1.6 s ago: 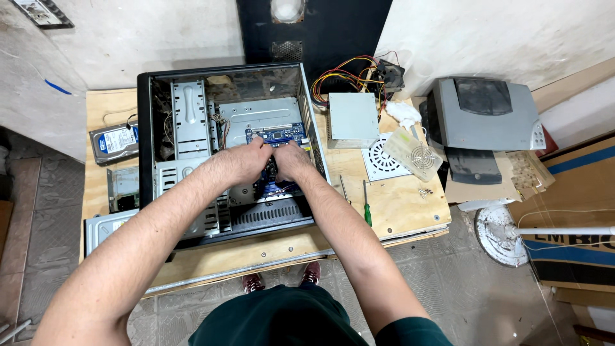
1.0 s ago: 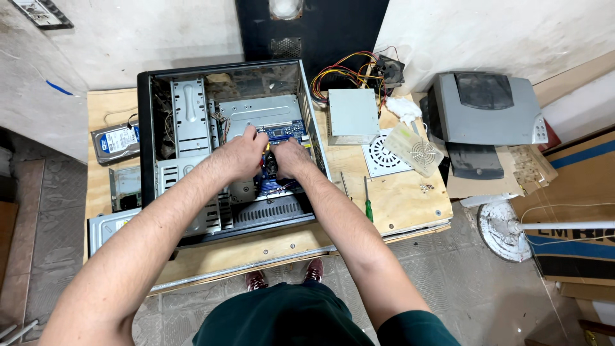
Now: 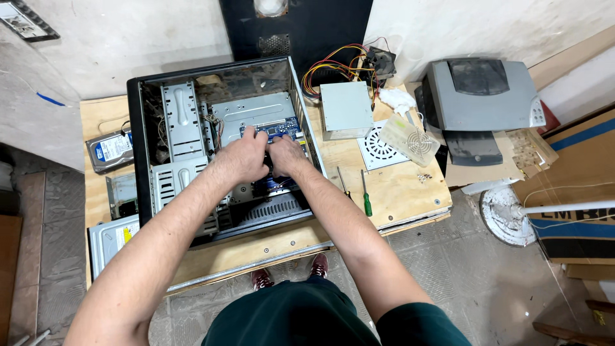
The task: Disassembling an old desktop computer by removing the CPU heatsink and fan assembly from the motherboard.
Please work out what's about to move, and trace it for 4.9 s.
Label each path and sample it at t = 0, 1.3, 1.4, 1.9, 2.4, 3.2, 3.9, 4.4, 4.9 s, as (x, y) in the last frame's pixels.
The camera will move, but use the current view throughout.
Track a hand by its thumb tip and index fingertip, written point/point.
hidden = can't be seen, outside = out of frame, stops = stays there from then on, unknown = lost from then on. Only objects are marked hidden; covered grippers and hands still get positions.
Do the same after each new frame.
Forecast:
red and blue screwdriver: hidden hidden hidden (275, 140) (306, 134) (310, 128) (307, 133) (301, 139) (298, 140)
small black CPU fan: (269, 164) (269, 164) (269, 164) (269, 164) (284, 155) (285, 157) stops
left hand: (264, 164)/(262, 149) (260, 149)/(249, 144) (255, 148)/(248, 146) (286, 157)/(268, 120) (285, 175)/(278, 148) stops
right hand: (275, 175)/(268, 153) (273, 177)/(266, 149) (273, 178)/(265, 149) (283, 150)/(286, 145) (294, 138)/(307, 146) (294, 140)/(308, 140) (292, 136)/(305, 137) (289, 143)/(300, 135) (289, 148)/(299, 135)

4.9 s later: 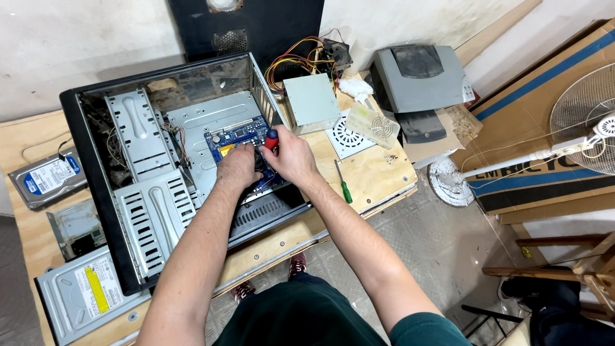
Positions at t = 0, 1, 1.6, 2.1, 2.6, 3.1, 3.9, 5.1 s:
red and blue screwdriver: (271, 140) hidden hidden hidden hidden hidden hidden (311, 133)
small black CPU fan: (258, 161) (259, 161) (260, 164) (261, 162) (261, 163) (261, 163) (258, 155) (251, 135)
left hand: (258, 177)/(249, 149) (261, 176)/(250, 150) (263, 177)/(250, 152) (261, 177)/(250, 150) (262, 176)/(250, 150) (262, 176)/(251, 152) (261, 173)/(248, 150) (262, 155)/(249, 117)
right hand: (263, 149)/(272, 134) (265, 145)/(270, 145) (264, 152)/(262, 151) (272, 149)/(272, 153) (271, 153)/(275, 155) (264, 144)/(276, 145) (275, 149)/(267, 146) (298, 142)/(305, 141)

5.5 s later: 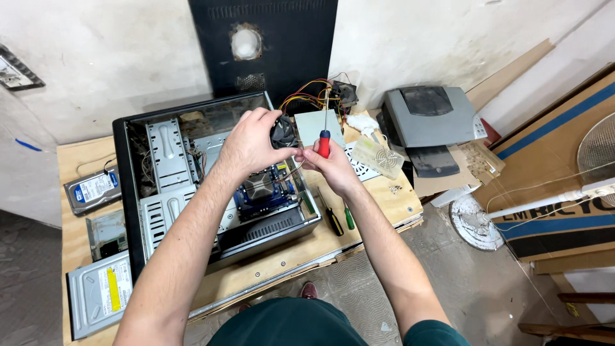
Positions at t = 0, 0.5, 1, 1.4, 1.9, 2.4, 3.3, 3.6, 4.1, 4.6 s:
red and blue screwdriver: (325, 142) (377, 142) (370, 156) (367, 156) (276, 158) (231, 157) (193, 159) (192, 164) (196, 173) (196, 173)
small black CPU fan: (283, 133) (328, 122) (324, 132) (326, 128) (319, 132) stops
left hand: (292, 154)/(279, 114) (334, 141)/(325, 106) (330, 148)/(322, 124) (337, 139)/(324, 119) (272, 149)/(273, 147) (233, 163)/(232, 163) (200, 156)/(203, 156) (197, 164)/(197, 164) (204, 175)/(204, 169) (204, 174)/(203, 168)
right hand: (302, 149)/(311, 149) (359, 146)/(365, 149) (356, 159)/(359, 162) (363, 153)/(360, 158) (270, 169)/(270, 155) (262, 159)/(262, 156) (257, 176)/(264, 173) (253, 175)/(263, 173) (250, 170)/(264, 173) (269, 181)/(269, 176)

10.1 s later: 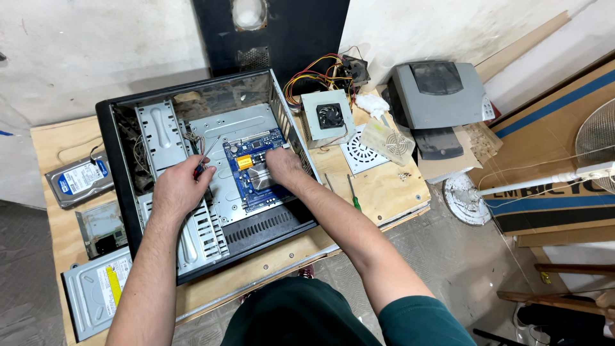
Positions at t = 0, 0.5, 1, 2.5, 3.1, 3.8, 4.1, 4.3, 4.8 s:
red and blue screwdriver: (201, 167) (199, 167) (199, 169) (199, 170) (199, 167) (196, 165) (190, 163) (188, 166) (191, 169)
metal heatsink retention clip: hidden hidden hidden (260, 175) (258, 159) (354, 139) (344, 155) (333, 160) (328, 157)
right hand: (274, 167)/(275, 165) (282, 170)/(284, 171) (280, 165)/(282, 167) (267, 179)/(262, 175) (255, 153)/(248, 140) (371, 144)/(368, 141) (361, 159)/(356, 155) (346, 165)/(342, 161) (345, 145)/(344, 145)

